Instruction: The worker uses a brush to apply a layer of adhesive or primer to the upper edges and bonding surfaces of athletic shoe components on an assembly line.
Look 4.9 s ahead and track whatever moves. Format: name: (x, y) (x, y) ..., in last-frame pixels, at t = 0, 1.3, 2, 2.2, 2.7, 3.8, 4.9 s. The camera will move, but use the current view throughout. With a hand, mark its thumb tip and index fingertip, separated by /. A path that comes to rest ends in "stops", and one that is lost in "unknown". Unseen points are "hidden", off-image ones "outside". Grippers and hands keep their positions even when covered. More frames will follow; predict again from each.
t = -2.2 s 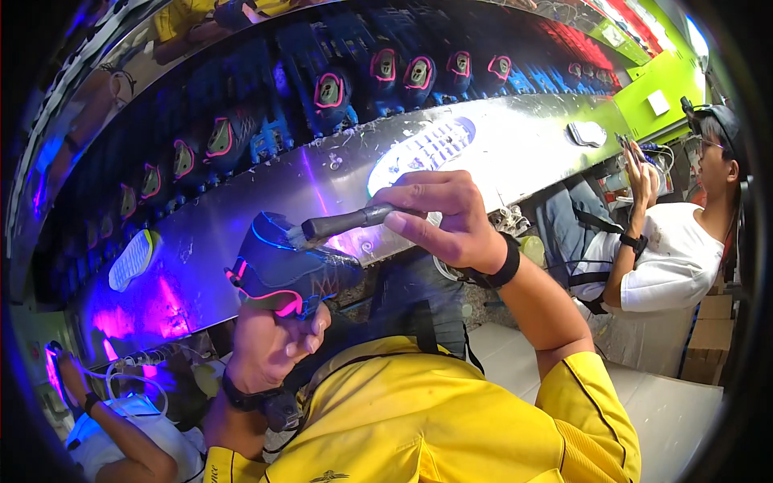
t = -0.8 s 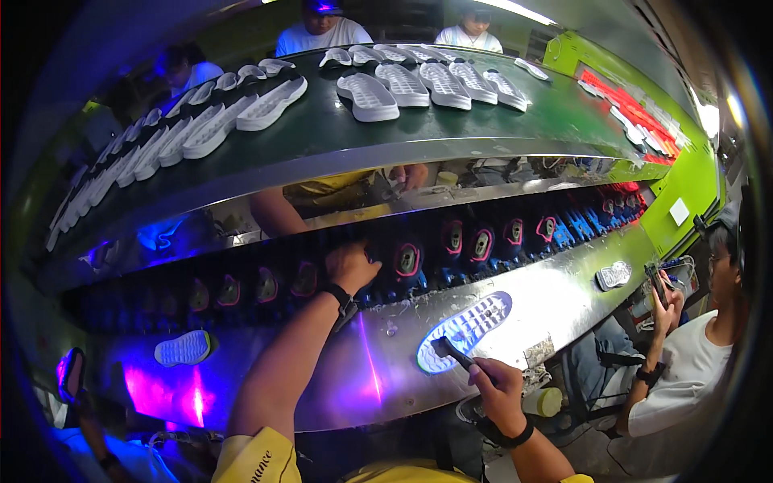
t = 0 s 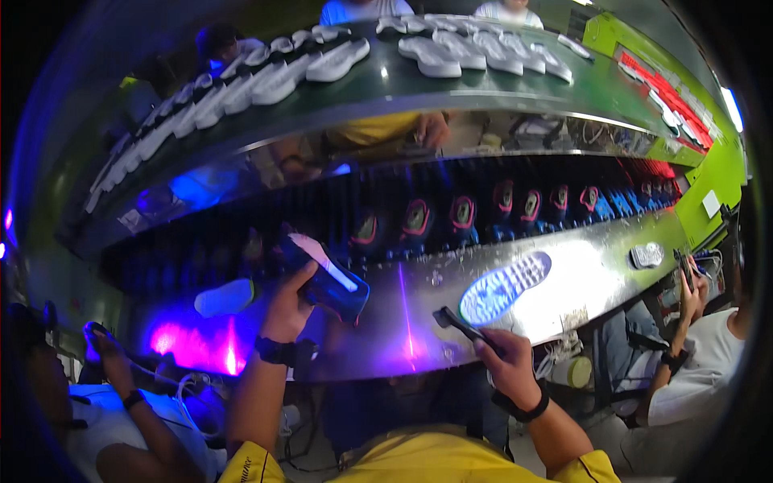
dark-handled adhesive brush: (466, 330) (399, 382) (418, 376) (414, 358) (387, 326) (405, 334) (408, 370)
navy shoe upper with pink trim: (326, 278) (357, 377) (372, 355) (373, 344) (350, 320) (351, 334) (346, 347)
left hand: (311, 269)/(312, 253) (367, 387)/(355, 364) (377, 369)/(363, 328) (374, 360)/(365, 317) (362, 344)/(349, 301) (356, 348)/(332, 296) (340, 345)/(335, 300)
right hand: (477, 344)/(478, 334) (419, 392)/(418, 391) (440, 389)/(436, 375) (443, 371)/(439, 355) (408, 338)/(402, 326) (417, 347)/(419, 339) (433, 378)/(429, 368)

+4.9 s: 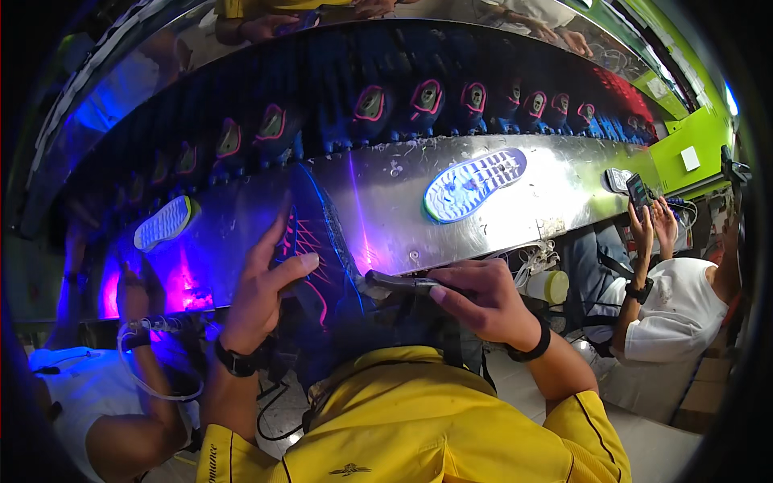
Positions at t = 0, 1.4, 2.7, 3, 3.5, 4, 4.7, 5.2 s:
dark-handled adhesive brush: (402, 284) (398, 228) (474, 203) (471, 203) (453, 209) (398, 236) (327, 263) (329, 300)
navy shoe upper with pink trim: (320, 260) (340, 259) (340, 57) (340, 68) (342, 88) stops
navy shoe upper with pink trim: (228, 145) (228, 145) (228, 145) (228, 145) (197, 126) (165, 195) (264, 298) (267, 303)
left hand: (313, 259)/(299, 199) (308, 260)/(353, 277) (373, 96)/(353, 70) (356, 86)/(352, 75) (271, 135)/(254, 123) (279, 228)/(252, 195) (300, 311)/(272, 284) (297, 312)/(273, 286)
right hand: (436, 293)/(427, 280) (435, 236)/(426, 214) (484, 219)/(480, 215) (484, 217)/(480, 214) (467, 222)/(459, 219) (414, 253)/(416, 245) (338, 270)/(342, 275) (354, 312)/(354, 314)

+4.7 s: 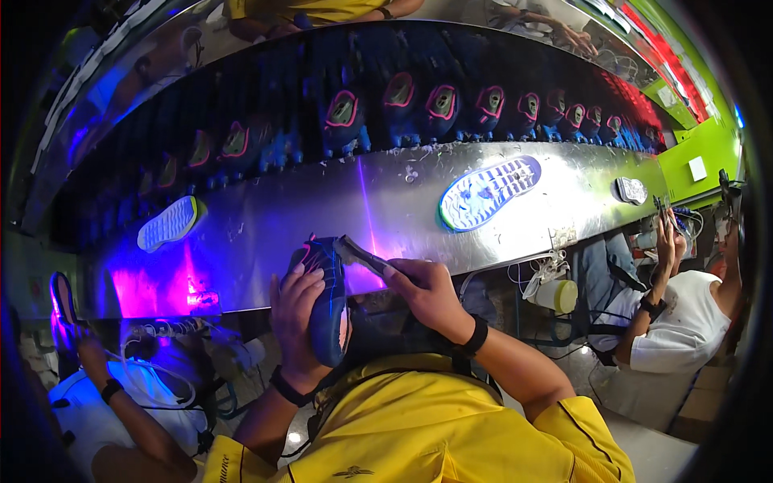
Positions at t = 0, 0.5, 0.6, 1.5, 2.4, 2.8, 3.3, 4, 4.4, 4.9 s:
dark-handled adhesive brush: (372, 262) (377, 300) (378, 302) (415, 278) (362, 248) (381, 246) (406, 302) (418, 300) (440, 327) (475, 295)
navy shoe upper with pink trim: (325, 299) (329, 303) (331, 304) (358, 260) (300, 203) (297, 235) (327, 298) (359, 323) (346, 307) (376, 310)
left hand: (343, 310)/(321, 283) (341, 311)/(324, 285) (342, 310)/(326, 283) (353, 279)/(339, 218) (316, 256)/(291, 185) (315, 260)/(276, 192) (329, 309)/(301, 235) (353, 340)/(321, 248) (330, 306)/(303, 235) (311, 266)/(337, 261)
right hand: (385, 270)/(385, 275) (404, 312)/(399, 314) (406, 316)/(402, 311) (454, 293)/(447, 271) (385, 263)/(383, 247) (402, 265)/(391, 262) (433, 313)/(426, 297) (454, 316)/(445, 297) (477, 337)/(465, 323) (523, 303)/(519, 283)

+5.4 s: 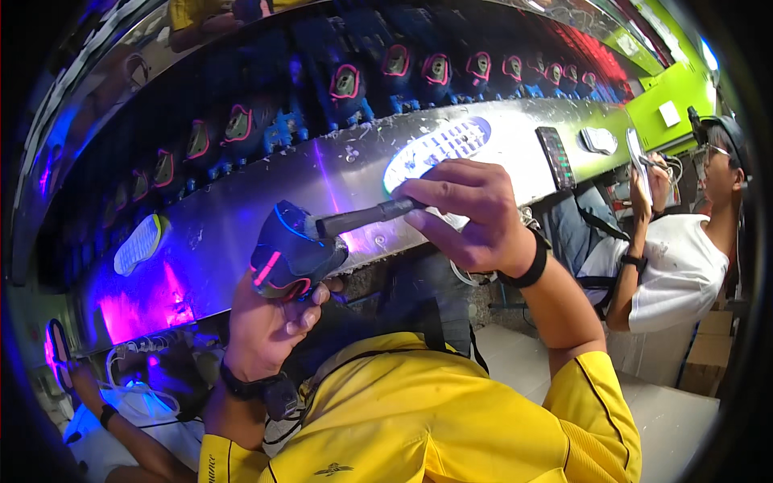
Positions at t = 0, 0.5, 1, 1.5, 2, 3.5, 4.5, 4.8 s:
dark-handled adhesive brush: (362, 217) (373, 225) (374, 226) (392, 228) (430, 203) (421, 221) (422, 189) (435, 181)
navy shoe upper with pink trim: (296, 254) (308, 257) (312, 261) (315, 263) (330, 215) (334, 258) (340, 252) (339, 244)
left hand: (263, 247)/(315, 255) (288, 265)/(333, 277) (291, 264)/(338, 275) (288, 267)/(336, 266) (285, 212)/(319, 199) (304, 265)/(360, 275) (324, 262)/(365, 258) (299, 243)/(350, 233)
right hand: (416, 218)/(403, 191) (410, 227)/(400, 205) (418, 231)/(404, 210) (421, 235)/(415, 221) (443, 219)/(438, 213) (461, 231)/(456, 212) (421, 235)/(440, 196) (444, 205)/(445, 192)

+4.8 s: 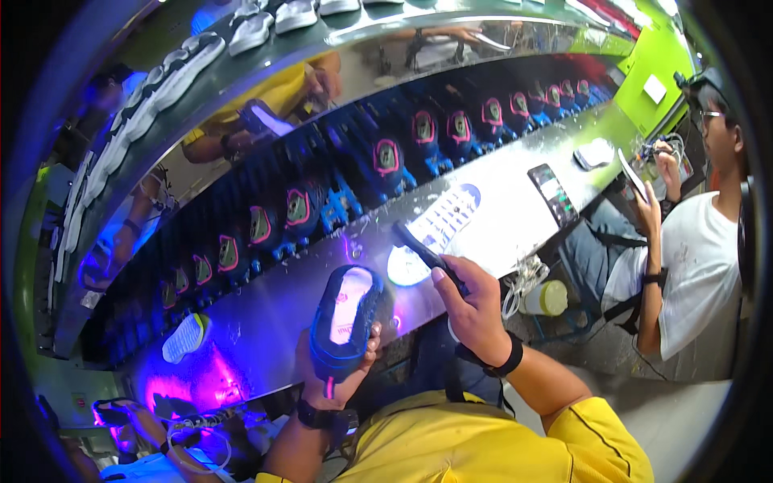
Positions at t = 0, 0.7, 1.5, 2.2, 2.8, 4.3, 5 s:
dark-handled adhesive brush: (426, 255) (450, 254) (426, 289) (336, 337) (339, 375) (303, 331) (310, 330)
navy shoe upper with pink trim: (345, 320) (344, 179) (341, 186) stops
navy shoe upper with pink trim: (262, 229) (262, 229) (260, 264) (296, 385) (298, 387) (263, 320) (283, 347)
left hand: (318, 320)/(362, 308) (362, 174)/(351, 154) (241, 266)/(246, 250) (318, 388)/(286, 374) (317, 388)/(287, 378) (294, 345)/(261, 310) (292, 363)/(259, 321)
right hand: (436, 275)/(438, 262) (455, 276)/(459, 264) (431, 303)/(436, 291) (352, 344)/(358, 347) (357, 381)/(359, 383) (322, 339)/(316, 327) (328, 341)/(328, 329)

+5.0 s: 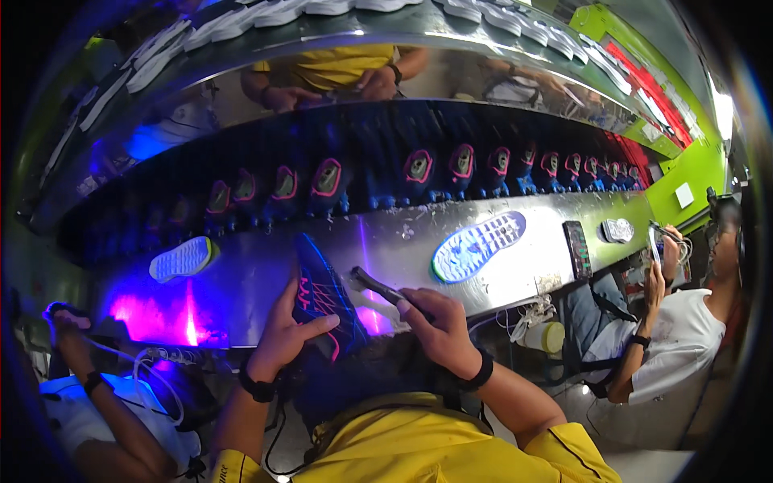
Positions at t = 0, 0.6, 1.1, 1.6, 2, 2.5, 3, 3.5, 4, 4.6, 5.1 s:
dark-handled adhesive brush: (380, 289) (391, 318) (393, 339) (382, 311) (368, 296) (372, 305) (403, 297) (444, 281) (431, 279) (348, 300) (307, 312)
navy shoe upper with pink trim: (326, 299) (347, 335) (317, 311) (316, 313) (308, 312) (304, 308) (337, 288) (372, 169) (377, 173) stops
navy shoe upper with pink trim: (285, 188) (285, 188) (285, 188) (285, 188) (285, 188) (285, 188) (285, 188) (285, 188) (272, 190) (229, 290) (254, 343)
left hand: (336, 320)/(303, 263) (349, 350)/(320, 280) (311, 304)/(301, 263) (297, 309)/(319, 298) (297, 311)/(333, 334) (286, 310)/(322, 336) (324, 280)/(347, 264) (399, 169)/(393, 145) (303, 183)/(295, 164) (281, 305)/(250, 265) (282, 352)/(258, 332)
right hand: (400, 305)/(398, 294) (422, 332)/(418, 318) (424, 350)/(418, 336) (428, 320)/(419, 298) (414, 306)/(402, 281) (400, 313)/(395, 299) (422, 309)/(420, 304) (453, 296)/(448, 293) (443, 296)/(437, 293) (361, 315)/(364, 320) (318, 320)/(322, 328)

